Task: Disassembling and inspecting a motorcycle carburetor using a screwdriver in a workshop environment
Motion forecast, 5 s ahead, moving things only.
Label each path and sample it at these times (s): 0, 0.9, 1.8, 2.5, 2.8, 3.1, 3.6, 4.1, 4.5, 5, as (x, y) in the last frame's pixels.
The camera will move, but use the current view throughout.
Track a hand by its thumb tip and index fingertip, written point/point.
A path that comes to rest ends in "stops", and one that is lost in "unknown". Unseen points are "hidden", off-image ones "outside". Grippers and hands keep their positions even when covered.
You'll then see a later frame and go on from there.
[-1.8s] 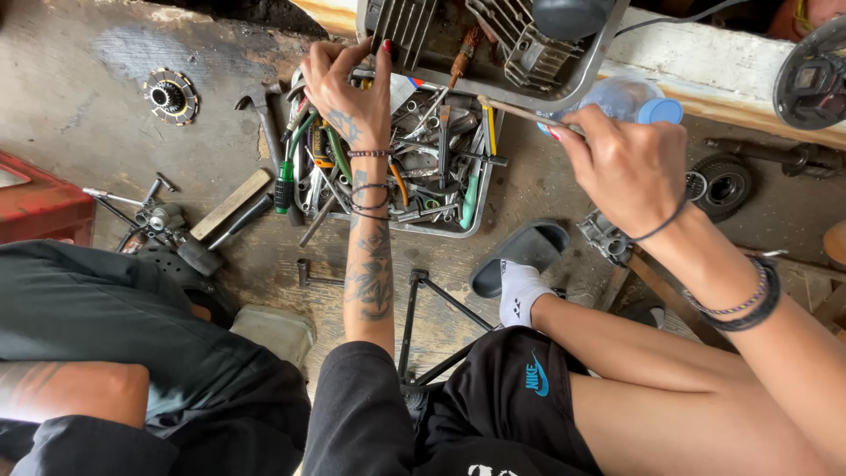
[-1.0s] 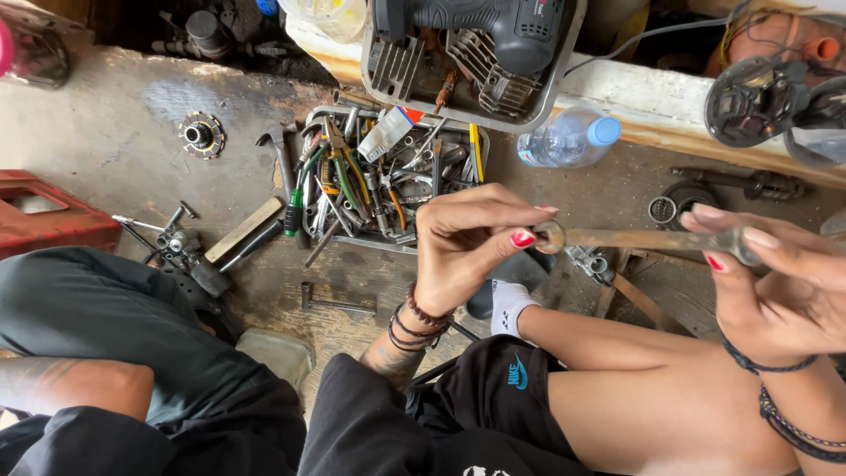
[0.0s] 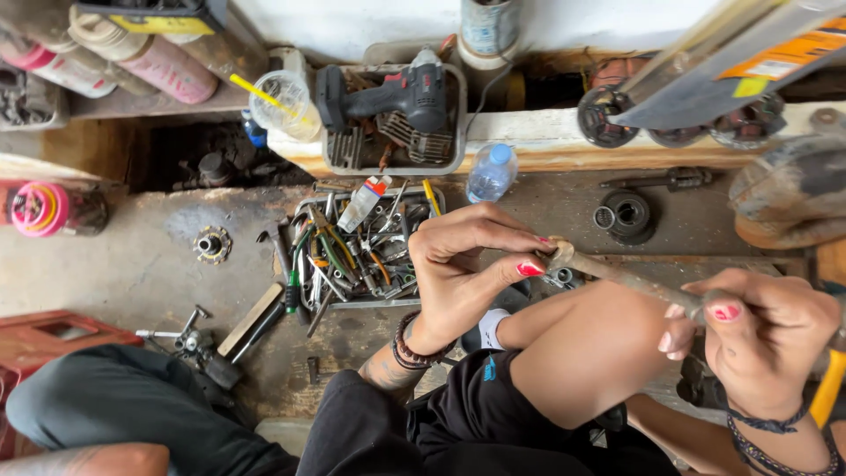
open-ended steel wrench: (632, 280) outside outside outside outside (845, 388) outside outside outside outside
silver carburetor: (562, 276) (562, 276) (562, 276) (562, 276) (562, 276) (562, 276) (562, 276) (562, 261) (559, 264) (559, 229)
left hand: (542, 263)/(540, 245) outside outside outside outside (545, 209)/(541, 206) (545, 252)/(522, 264) (542, 262)/(532, 267) (554, 265)/(516, 260) (526, 214)/(524, 223)
right hand: (712, 296)/(685, 302) outside/(841, 474) outside outside (818, 405)/outside (825, 399)/(820, 388) outside outside outside outside

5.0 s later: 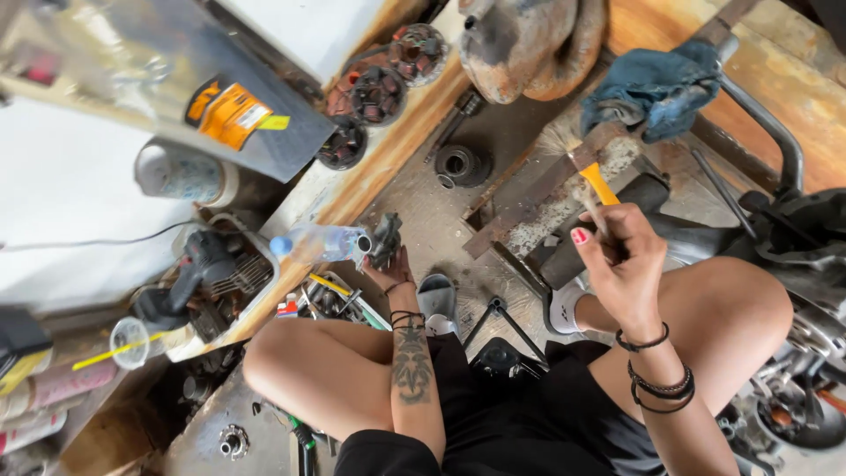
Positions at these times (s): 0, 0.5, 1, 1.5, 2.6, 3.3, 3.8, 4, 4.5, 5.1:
open-ended steel wrench: (598, 222) (597, 259) (709, 263) (665, 338) (615, 374) (637, 330) (695, 273) (663, 265) (710, 305) (644, 290)
silver carburetor: (382, 242) (475, 195) (578, 221) (485, 259) (482, 295) (480, 252) (479, 249) (482, 252) (466, 252) (475, 258)
left hand: (362, 248)/(384, 247) (471, 208)/(437, 155) (576, 292)/(549, 203) (506, 297)/(468, 210) (496, 339)/(481, 246) (506, 276)/(463, 215) (502, 268)/(457, 215) (504, 278)/(463, 214) (492, 278)/(452, 213) (498, 278)/(459, 218)
right hand: (579, 231)/(585, 219) (553, 284)/(599, 211) (664, 261)/(651, 224) (658, 346)/(657, 321) (627, 395)/(590, 341) (624, 345)/(638, 312) (678, 302)/(666, 279) (653, 293)/(615, 260) (726, 312)/(755, 282) (628, 291)/(674, 282)

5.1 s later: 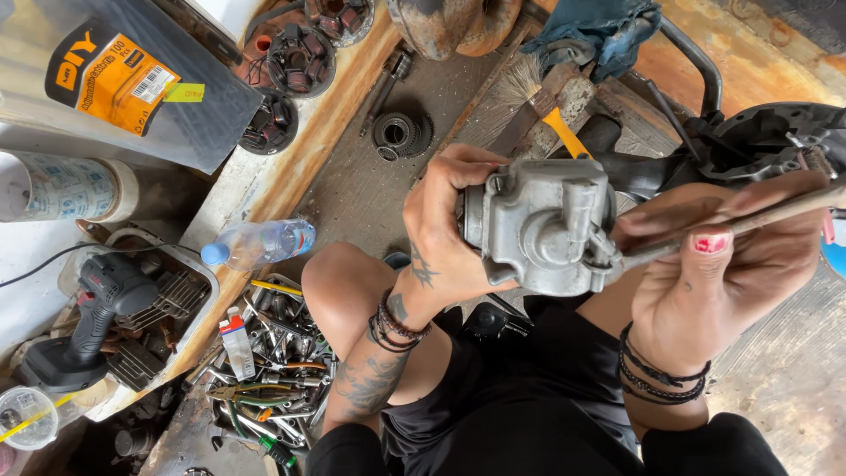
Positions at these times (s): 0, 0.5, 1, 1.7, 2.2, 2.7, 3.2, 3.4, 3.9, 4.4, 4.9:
open-ended steel wrench: (727, 226) (732, 251) (736, 282) (678, 313) (673, 310) (679, 316) (656, 265) (652, 250) (654, 275) (640, 261) (689, 166)
silver carburetor: (542, 225) (536, 220) (529, 222) (530, 245) (532, 254) (547, 261) (520, 206) (509, 193) (529, 217) (505, 200) (505, 157)
left hand: (551, 243)/(488, 183) (545, 243)/(480, 182) (543, 257)/(478, 180) (504, 214)/(504, 170) (527, 251)/(523, 176) (562, 286)/(558, 185) (562, 241)/(508, 143) (522, 188)/(483, 137) (547, 223)/(519, 154) (534, 215)/(480, 143) (524, 192)/(483, 140)
right hand: (716, 229)/(753, 212) (775, 255)/(714, 243) (740, 283)/(711, 285) (663, 325)/(616, 272) (665, 326)/(615, 286) (660, 338)/(619, 305) (628, 279)/(610, 247) (622, 249)/(612, 233) (622, 282)/(617, 253) (600, 268)/(602, 244) (681, 168)/(677, 147)

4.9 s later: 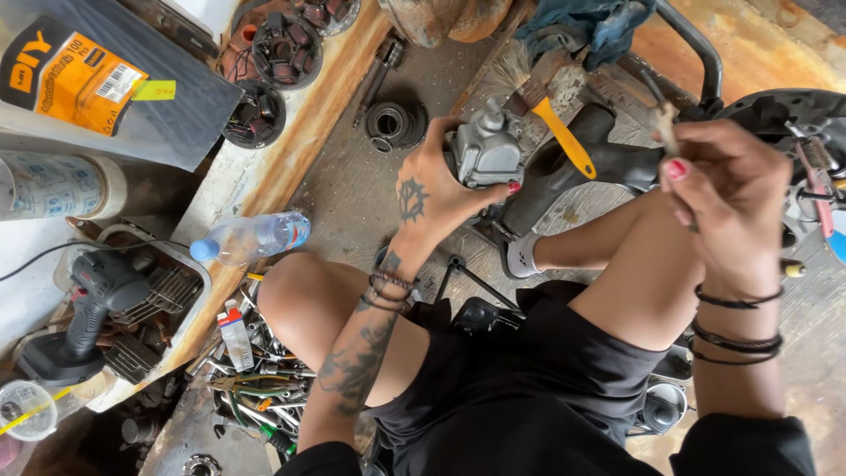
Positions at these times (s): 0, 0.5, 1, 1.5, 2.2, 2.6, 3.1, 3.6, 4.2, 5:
open-ended steel wrench: (674, 159) (669, 171) (652, 174) (609, 167) (212, 374) (251, 327) hidden hidden hidden hidden
flat dark steel tool: hidden hidden hidden hidden hidden hidden (270, 321) (270, 321) (270, 321) (284, 310)
left hand: (508, 186)/(465, 132) (518, 161)/(475, 132) (511, 162)/(459, 126) (458, 169)/(436, 125) (116, 409)/(151, 383) (254, 346)/(276, 331) (325, 334)/(332, 330) (311, 344)/(313, 342) (320, 344)/(320, 343) (302, 312)/(296, 319)
right hand: (666, 161)/(663, 139) (667, 162)/(665, 154) (650, 166)/(646, 155) (609, 170)/(603, 143) (222, 372)/(199, 374) (273, 329)/(278, 328) (305, 307)/(317, 297) (328, 301)/(340, 293) (331, 292)/(343, 286) (333, 290)/(340, 283)

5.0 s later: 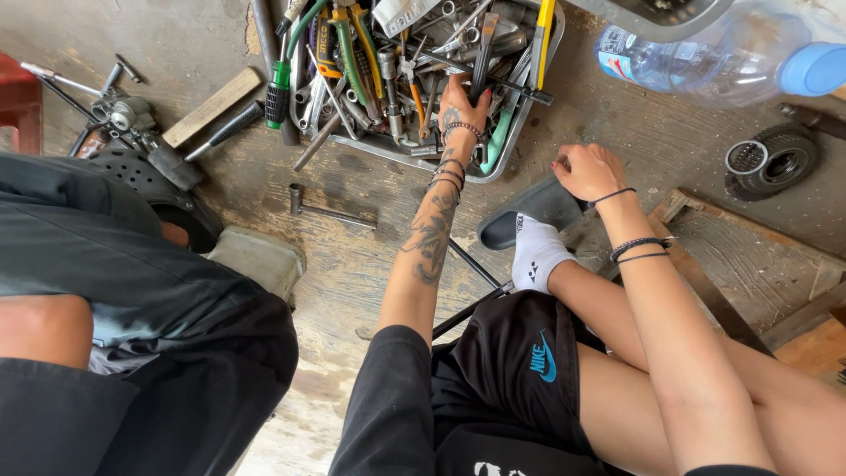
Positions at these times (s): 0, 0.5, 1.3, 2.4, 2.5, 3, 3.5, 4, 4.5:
flat dark steel tool: (482, 58) (466, 70) (427, 87) (491, 32) (492, 34) (513, 53) stops
left hand: (487, 92)/(470, 81) (471, 110)/(464, 95) (421, 109)/(422, 113) (512, 53)/(493, 48) (510, 56)/(487, 51) (506, 151)/(478, 143) (462, 117)/(457, 104) (444, 93)/(433, 93) (463, 151)/(453, 143)

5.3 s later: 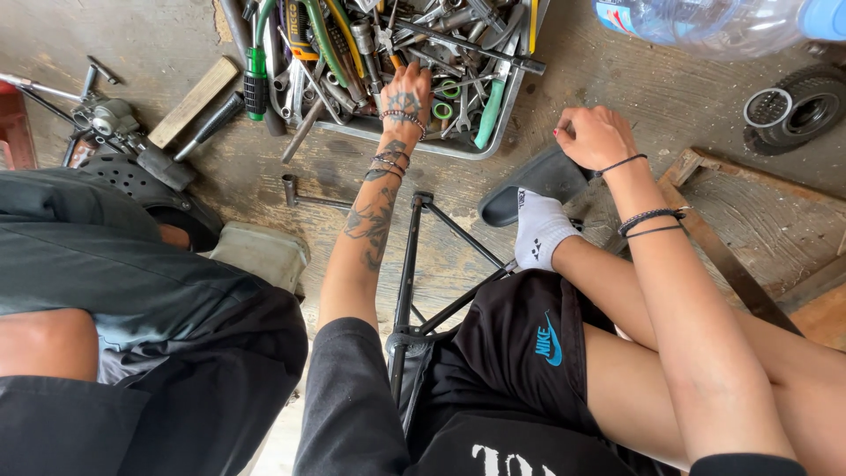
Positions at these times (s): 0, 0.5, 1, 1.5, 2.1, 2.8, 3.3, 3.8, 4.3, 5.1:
steel socket extension: (371, 66) (371, 66) (371, 66) (371, 66) (371, 66) (371, 66) (377, 73) (391, 71) stops
green-handled pliers: (322, 34) (322, 34) (322, 34) (322, 34) (322, 34) (322, 34) (322, 34) (322, 34) (338, 52) (299, 54)
left hand: (423, 93)/(423, 82) (443, 124)/(443, 115) (462, 129)/(463, 118) (462, 131)/(466, 116) (463, 126)/(467, 114) (370, 132)/(355, 120) (398, 114)/(383, 108) (430, 113)/(414, 106) (357, 98)/(379, 109) (295, 96)/(312, 109)

